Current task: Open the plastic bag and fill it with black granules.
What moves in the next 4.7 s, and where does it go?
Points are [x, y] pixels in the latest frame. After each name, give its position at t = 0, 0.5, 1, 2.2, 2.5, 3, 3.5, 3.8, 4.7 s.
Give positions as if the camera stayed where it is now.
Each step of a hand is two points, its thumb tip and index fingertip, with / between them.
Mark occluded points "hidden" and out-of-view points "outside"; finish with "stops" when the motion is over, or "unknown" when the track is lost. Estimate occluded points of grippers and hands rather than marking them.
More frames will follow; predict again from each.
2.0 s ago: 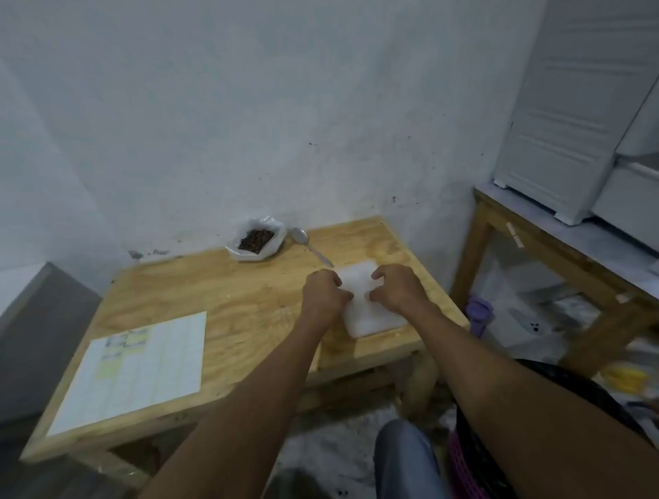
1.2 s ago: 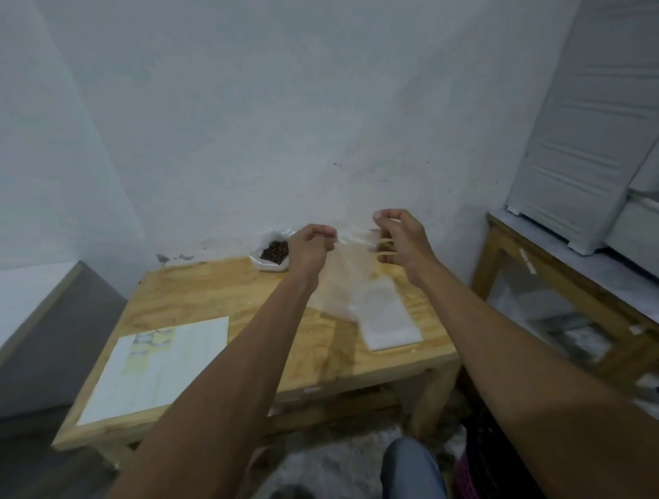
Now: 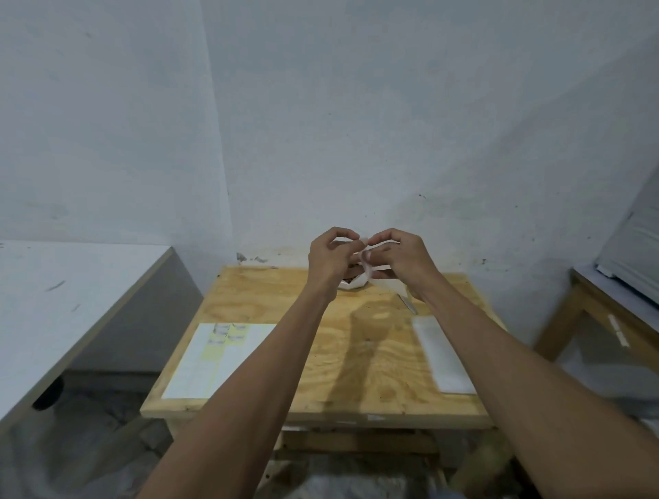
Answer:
clear zip plastic bag: [364, 270] [363, 279] [349, 276] [336, 274] [324, 276] [321, 276] [323, 275] stops
metal spoon: [406, 301] [406, 301] [406, 301] [406, 301] [390, 278] [390, 274] [365, 253] [364, 264] [357, 269]
left hand: [362, 247]/[358, 245] [352, 259]/[356, 251] [341, 256]/[347, 249] [366, 274]/[339, 236] [352, 275]/[331, 243] [346, 277]/[327, 252] [350, 283]/[331, 255] [347, 281]/[329, 255] [349, 280]/[336, 256]
right hand: [366, 255]/[370, 248] [366, 256]/[360, 251] [370, 252]/[361, 246] [373, 250]/[370, 249] [400, 288]/[396, 292] [402, 283]/[398, 284] [382, 263]/[373, 258] [381, 269]/[373, 266] [366, 272]/[361, 272]

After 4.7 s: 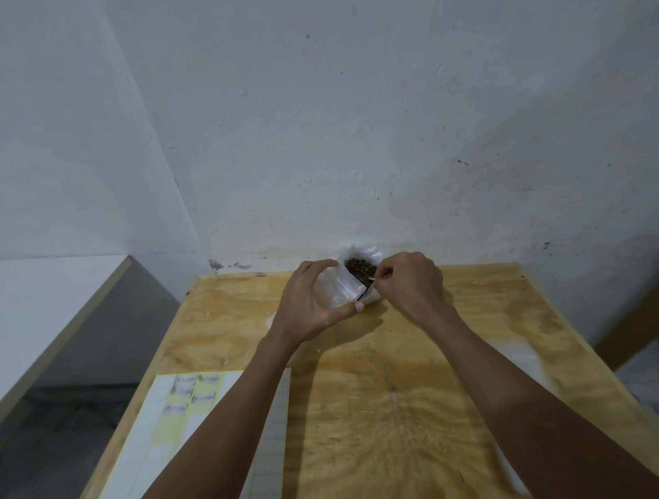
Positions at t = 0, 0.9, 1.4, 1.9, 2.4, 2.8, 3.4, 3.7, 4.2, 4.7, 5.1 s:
metal spoon: [371, 279] [380, 270] [386, 261] [370, 287] [370, 280] [380, 273] [384, 276] [391, 272] [376, 284] [375, 279] [383, 269]
left hand: [360, 303]/[339, 263] [359, 299]/[333, 252] [359, 298]/[332, 254] [370, 295]/[345, 253] [361, 296]/[337, 253] [359, 310]/[333, 261] [360, 303]/[332, 255] [356, 305]/[331, 255] [372, 295]/[346, 255] [363, 296]/[340, 256] [360, 303]/[334, 258]
right hand: [384, 279]/[377, 279] [397, 269]/[395, 273] [404, 264]/[398, 264] [384, 283]/[378, 288] [384, 281]/[389, 287] [399, 273]/[399, 277] [405, 279]/[395, 279] [405, 273]/[401, 274] [391, 283]/[384, 289] [386, 283]/[393, 291] [400, 272]/[402, 274]

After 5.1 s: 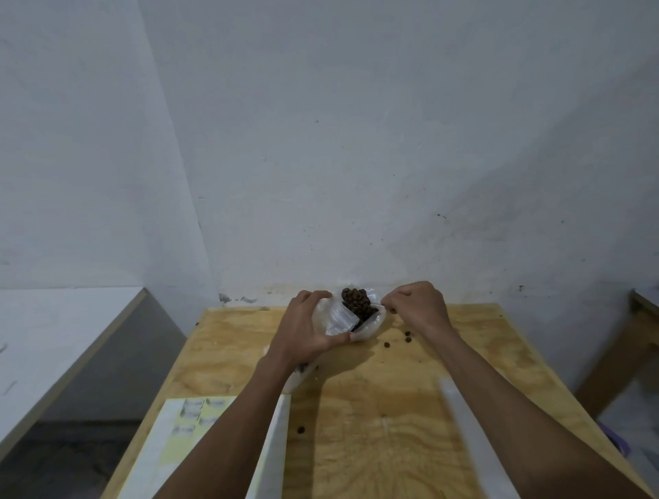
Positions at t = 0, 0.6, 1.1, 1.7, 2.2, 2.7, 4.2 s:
clear zip plastic bag: [326, 323] [330, 319] [322, 317] [323, 313] [325, 311] [343, 325] [327, 330]
metal spoon: [374, 303] [375, 308] [372, 308] [367, 313] [382, 326] stops
left hand: [354, 333]/[332, 294] [357, 330]/[333, 289] [352, 320]/[325, 283] [353, 315]/[326, 281] [354, 312]/[324, 278] [328, 270]/[325, 264] [309, 278]/[322, 262]
right hand: [390, 308]/[391, 309] [394, 313]/[386, 310] [391, 313]/[381, 319] [382, 314]/[373, 319] [356, 283]/[358, 291] [356, 264]/[358, 263] [359, 277]/[349, 263]

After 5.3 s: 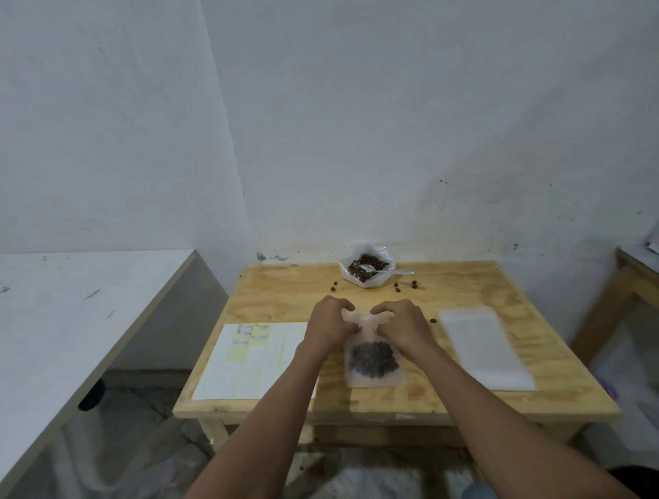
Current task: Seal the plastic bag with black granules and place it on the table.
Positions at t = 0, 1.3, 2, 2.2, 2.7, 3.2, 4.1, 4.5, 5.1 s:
clear zip plastic bag: hidden [478, 345] [415, 292] [385, 286] [380, 269] [373, 286] [355, 271] [352, 277] [333, 277]
left hand: [360, 325]/[352, 307] [452, 324]/[458, 317] [394, 271]/[405, 261] [380, 254]/[381, 246] [362, 247]/[357, 239] [361, 262]/[364, 253] [387, 270]/[359, 225] [386, 276]/[350, 226] [359, 282]/[331, 250]
right hand: [375, 328]/[370, 312] [491, 328]/[492, 319] [432, 256]/[432, 251] [403, 258]/[402, 245] [371, 254]/[380, 242] [380, 262]/[370, 253] [375, 247]/[360, 240] [380, 252]/[366, 245] [399, 256]/[399, 254]

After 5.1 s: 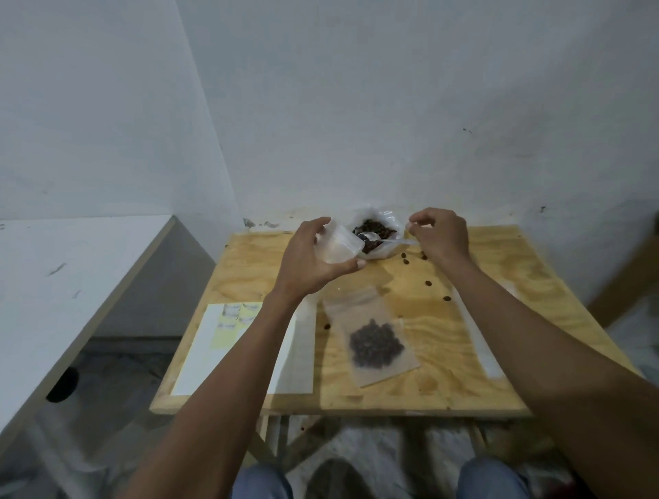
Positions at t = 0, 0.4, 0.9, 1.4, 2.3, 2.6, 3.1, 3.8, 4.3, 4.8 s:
clear zip plastic bag: [332, 252] [342, 249] [356, 241] [357, 242] [349, 241] [353, 240] [361, 237] [353, 240] [352, 238] [359, 236]
metal spoon: [392, 241] [382, 240] [391, 232] [389, 238] [382, 221] [396, 229] [389, 235] [389, 226] [399, 221] [391, 235]
left hand: [364, 259]/[329, 218] [371, 255]/[342, 219] [383, 247]/[362, 220] [383, 250]/[363, 221] [378, 248]/[347, 214] [382, 248]/[354, 216] [390, 240]/[364, 211] [384, 247]/[352, 215] [381, 242]/[351, 214] [386, 237]/[360, 210]
right hand: [409, 224]/[410, 221] [403, 241]/[391, 241] [413, 234]/[404, 232] [389, 234]/[393, 237] [402, 215]/[393, 216] [415, 229]/[409, 228] [394, 237]/[405, 240] [397, 228]/[409, 228] [419, 227]/[413, 231] [399, 231]/[408, 237]

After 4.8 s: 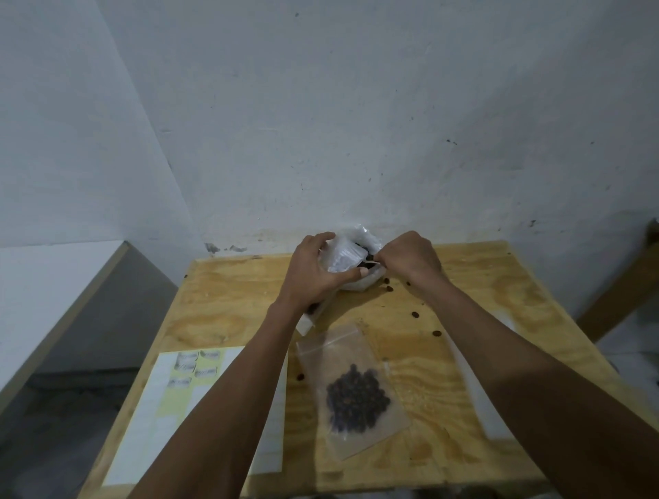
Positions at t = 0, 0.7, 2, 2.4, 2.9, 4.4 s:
clear zip plastic bag: [335, 264] [325, 270] [321, 285] [338, 280] [334, 271] [330, 289]
metal spoon: [372, 262] [360, 250] hidden hidden hidden hidden
left hand: [365, 268]/[336, 234] [356, 280]/[320, 239] [353, 259]/[303, 201] [326, 222]/[323, 214] [331, 213]/[322, 207] [319, 239]/[317, 230]
right hand: [381, 255]/[391, 263] [378, 246]/[378, 249] [358, 235]/[345, 235] [359, 214]/[355, 210] [348, 208]/[346, 197] [333, 236]/[339, 219]

